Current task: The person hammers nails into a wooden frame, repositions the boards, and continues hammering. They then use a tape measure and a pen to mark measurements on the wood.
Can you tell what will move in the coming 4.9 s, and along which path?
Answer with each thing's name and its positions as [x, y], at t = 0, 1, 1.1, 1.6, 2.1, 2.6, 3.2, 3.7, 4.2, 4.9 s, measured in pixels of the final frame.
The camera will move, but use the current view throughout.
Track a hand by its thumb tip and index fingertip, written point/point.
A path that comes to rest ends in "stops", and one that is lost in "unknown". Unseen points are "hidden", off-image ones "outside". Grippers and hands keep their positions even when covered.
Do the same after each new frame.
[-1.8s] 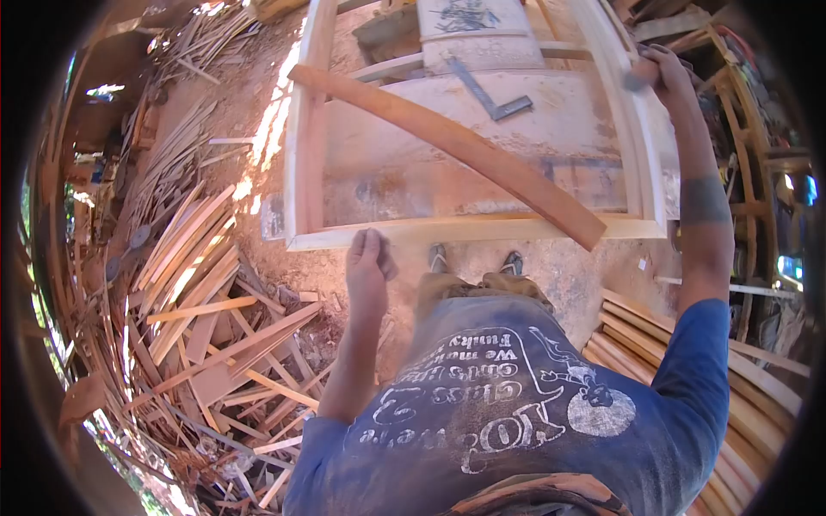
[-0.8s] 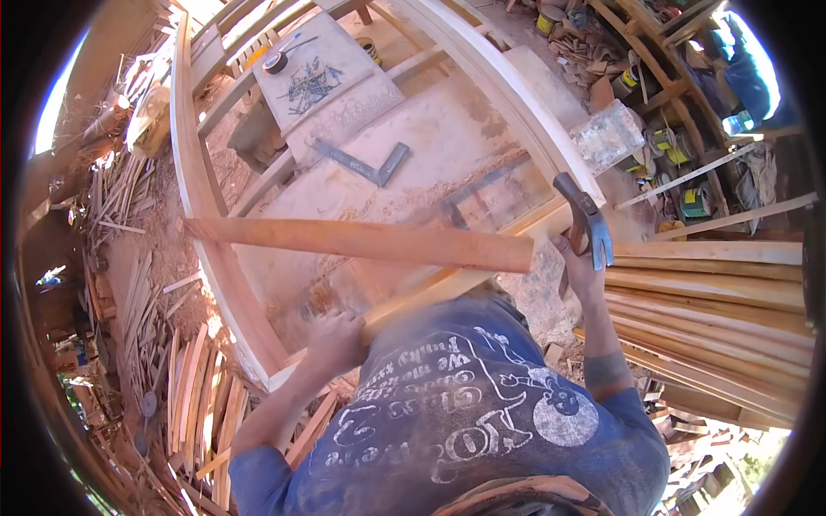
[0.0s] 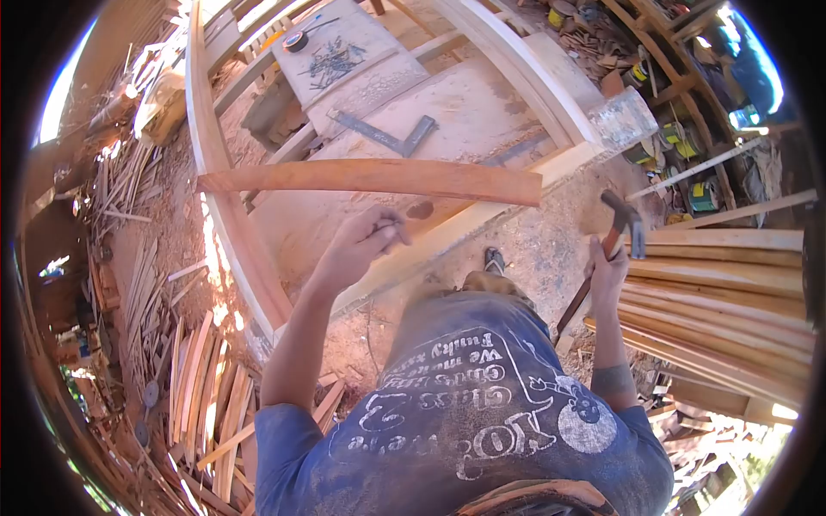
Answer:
claw hammer with wooden handle: [609, 245] [584, 294] [595, 288] [617, 273] [641, 242] [628, 227] [607, 266] [581, 243] [730, 346] [619, 84]
reddish wooden plank: [372, 175] [376, 179] [378, 180] [376, 180] [373, 178] [362, 177] [352, 170] stops
left hand: [391, 230]/[399, 223] [515, 181]/[514, 172] [513, 184]/[510, 178] [520, 179]/[522, 170] [516, 182]/[516, 173] [519, 186]/[522, 181] [419, 146]/[414, 143] stops
right hand: [593, 238]/[599, 248] [570, 311]/[570, 325] [581, 308]/[581, 320] [600, 299]/[600, 302] [621, 303]/[628, 297] [625, 276]/[627, 278] [601, 297]/[598, 305] [578, 274]/[589, 276] [645, 324]/[661, 296] [655, 181]/[665, 161]

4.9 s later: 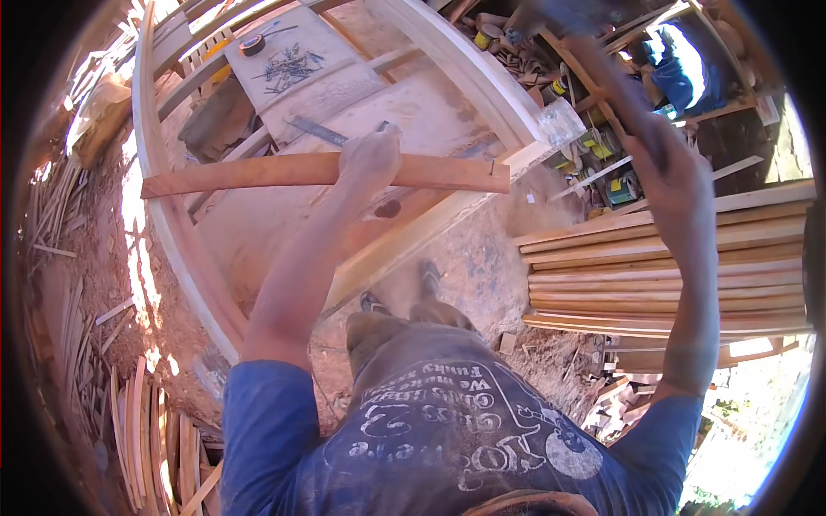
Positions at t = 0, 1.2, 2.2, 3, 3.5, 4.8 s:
claw hammer with wooden handle: [613, 84] [546, 288] [581, 210] [610, 178] [740, 226] [664, 180]
reddish wooden plank: [325, 169] [367, 167] [362, 166] [354, 166] [341, 167] [328, 170]
left hand: [395, 138]/[389, 139] [489, 165]/[486, 161] [495, 162]/[494, 158] [496, 171]/[495, 168] [434, 136]/[420, 144] [431, 138]/[418, 149]
right hand: [638, 138]/[639, 129] [542, 310]/[539, 325] [583, 246]/[580, 257] [596, 225]/[607, 232] [716, 220]/[698, 217] [667, 238]/[663, 239]

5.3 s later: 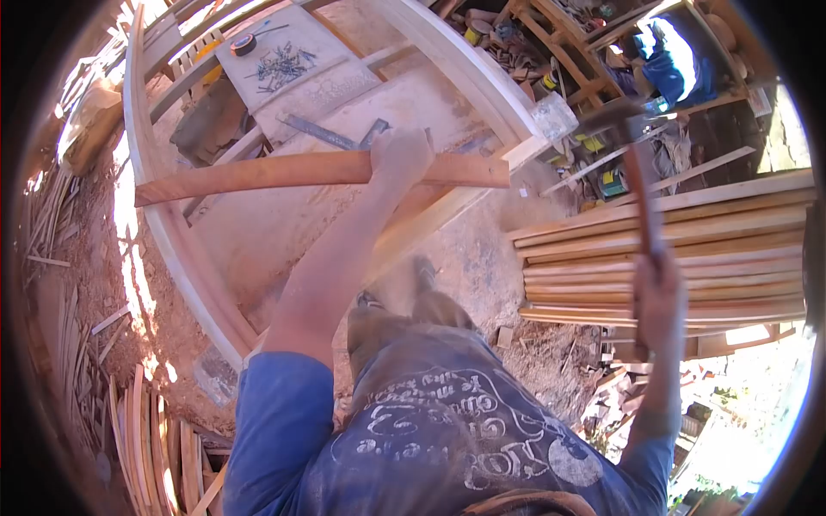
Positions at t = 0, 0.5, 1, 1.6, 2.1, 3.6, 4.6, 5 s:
claw hammer with wooden handle: [643, 200] [537, 210] [532, 208] [540, 209] [514, 141] [163, 165] [85, 151] [210, 153]
left hand: [431, 138]/[417, 153] [426, 137]/[417, 140] [274, 84]/[273, 84] [287, 77]/[284, 77] [210, 67]/[210, 66] [129, 194]/[129, 188] stops
right hand: [641, 258]/[639, 255] [539, 246]/[551, 249] [530, 244]/[536, 250] [544, 238]/[554, 242] [513, 190]/[525, 198] [177, 209]/[191, 209] [98, 188]/[107, 179] [223, 183]/[242, 183]

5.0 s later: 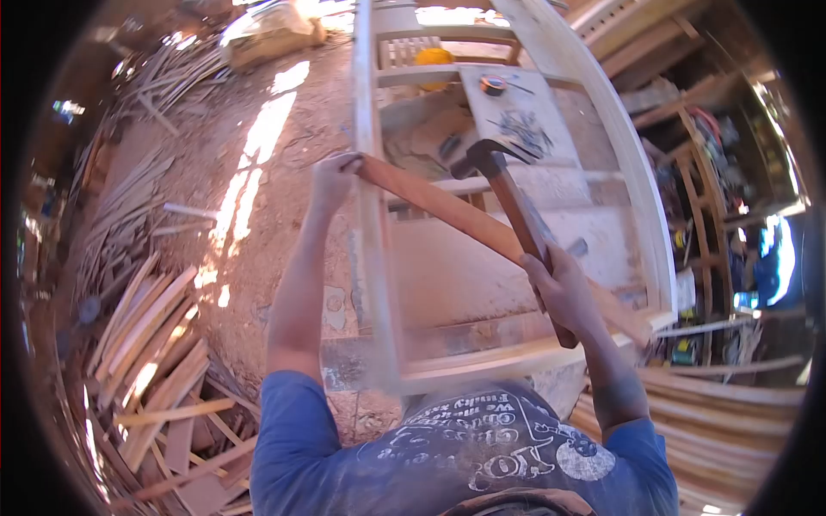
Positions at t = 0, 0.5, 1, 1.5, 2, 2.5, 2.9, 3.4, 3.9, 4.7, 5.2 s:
claw hammer with wooden handle: [519, 219] [675, 297] [693, 321] [684, 261] [663, 252] [622, 261] [606, 214] [562, 201] [597, 204] [561, 214] [552, 187]
metal try square: [577, 248] [574, 257] [610, 237] [489, 293] [417, 328] [396, 315] stops
left hand: [355, 159]/[358, 152] [578, 234]/[571, 223] [605, 242]/[595, 232] [466, 283]/[465, 259] [456, 363]/[450, 363] [446, 363]/[441, 361] [446, 360]/[441, 364] stops
right hand: [528, 260]/[531, 264] [665, 317]/[658, 323] [687, 332]/[681, 338] [682, 274]/[676, 282] [662, 269]/[655, 277] [621, 280]/[614, 288] [599, 243]/[593, 252] [558, 231]/[556, 236] [587, 228]/[582, 236] [551, 254]/[556, 253] [545, 230]/[542, 212]

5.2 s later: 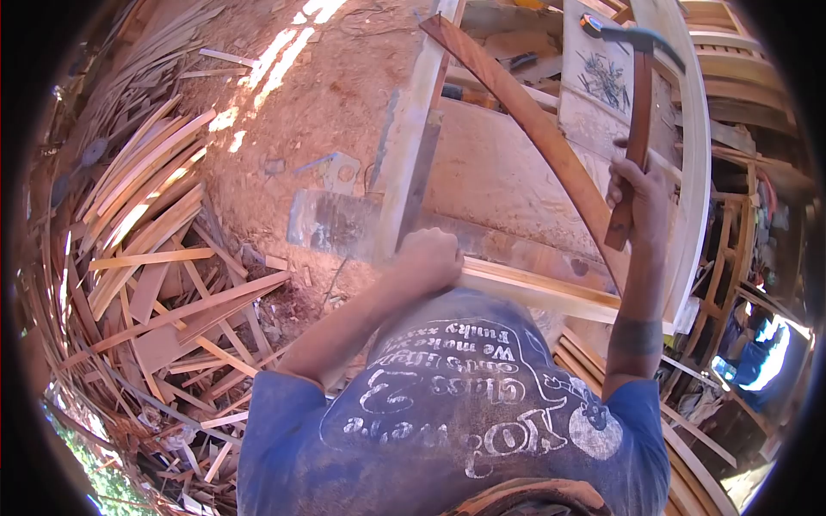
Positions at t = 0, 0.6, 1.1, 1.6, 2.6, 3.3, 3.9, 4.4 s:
claw hammer with wooden handle: [639, 123] [598, 105] outside outside [547, 103] outside [491, 33] [481, 28]
metal try square: [417, 183] [419, 182] [425, 179] [434, 180] [409, 238] stops
reddish wooden plank: [550, 144] [550, 144] [550, 144] [550, 144] [550, 144] [555, 152] [553, 161] [559, 155]
left hand: [456, 254]/[444, 260] [458, 253]/[446, 260] [458, 260]/[448, 267] [470, 250]/[456, 250] [417, 49]/[416, 50] [531, 99]/[523, 93] [539, 100]/[537, 97] [527, 109]/[523, 103]
right hand: [618, 158]/[618, 143] [590, 156]/[588, 136] outside outside [547, 141]/[546, 144] outside/[541, 5] [517, 58]/[519, 59] [512, 48]/[518, 38]

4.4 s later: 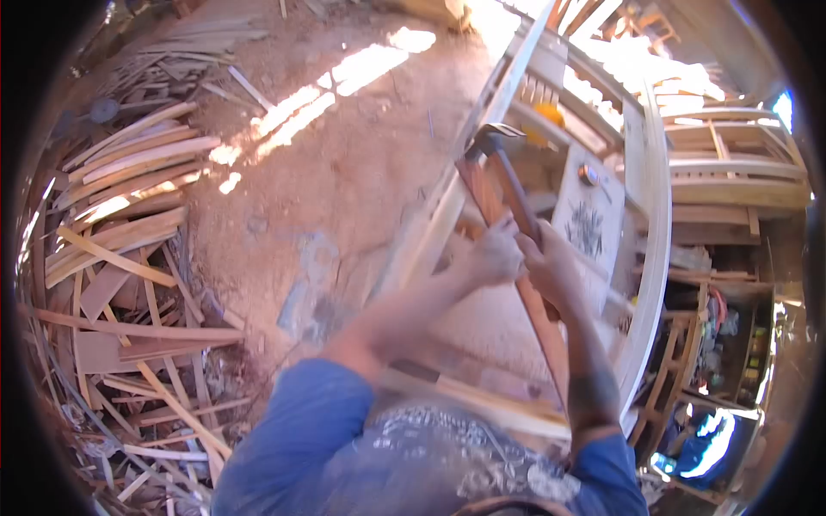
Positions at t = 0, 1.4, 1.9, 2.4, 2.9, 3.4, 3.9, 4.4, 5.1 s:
claw hammer with wooden handle: [516, 200] [575, 286] [589, 302] [586, 313] stops
metal try square: [413, 369] [429, 324] [441, 325] [465, 341] [418, 312] [419, 328] [421, 331] [424, 330] [604, 325]
reddish wooden plank: [529, 290] [512, 280] [512, 280] [512, 280] [532, 277] [537, 272] [537, 278] [535, 277] [491, 305]
left hand: [523, 263]/[520, 257] [440, 373]/[435, 364] [441, 372]/[434, 354] [455, 384]/[454, 374] [429, 360]/[425, 350] [430, 373]/[426, 365] [431, 374]/[425, 363] [435, 370]/[426, 362] [605, 328]/[590, 330]
right hand: [539, 233]/[543, 219] [562, 331]/[559, 334] [590, 331]/[601, 324] [608, 364]/[612, 356] [588, 394]/[589, 388] [577, 393]/[581, 389] [578, 394]/[580, 392] [577, 394]/[580, 391] [581, 399]/[586, 399]

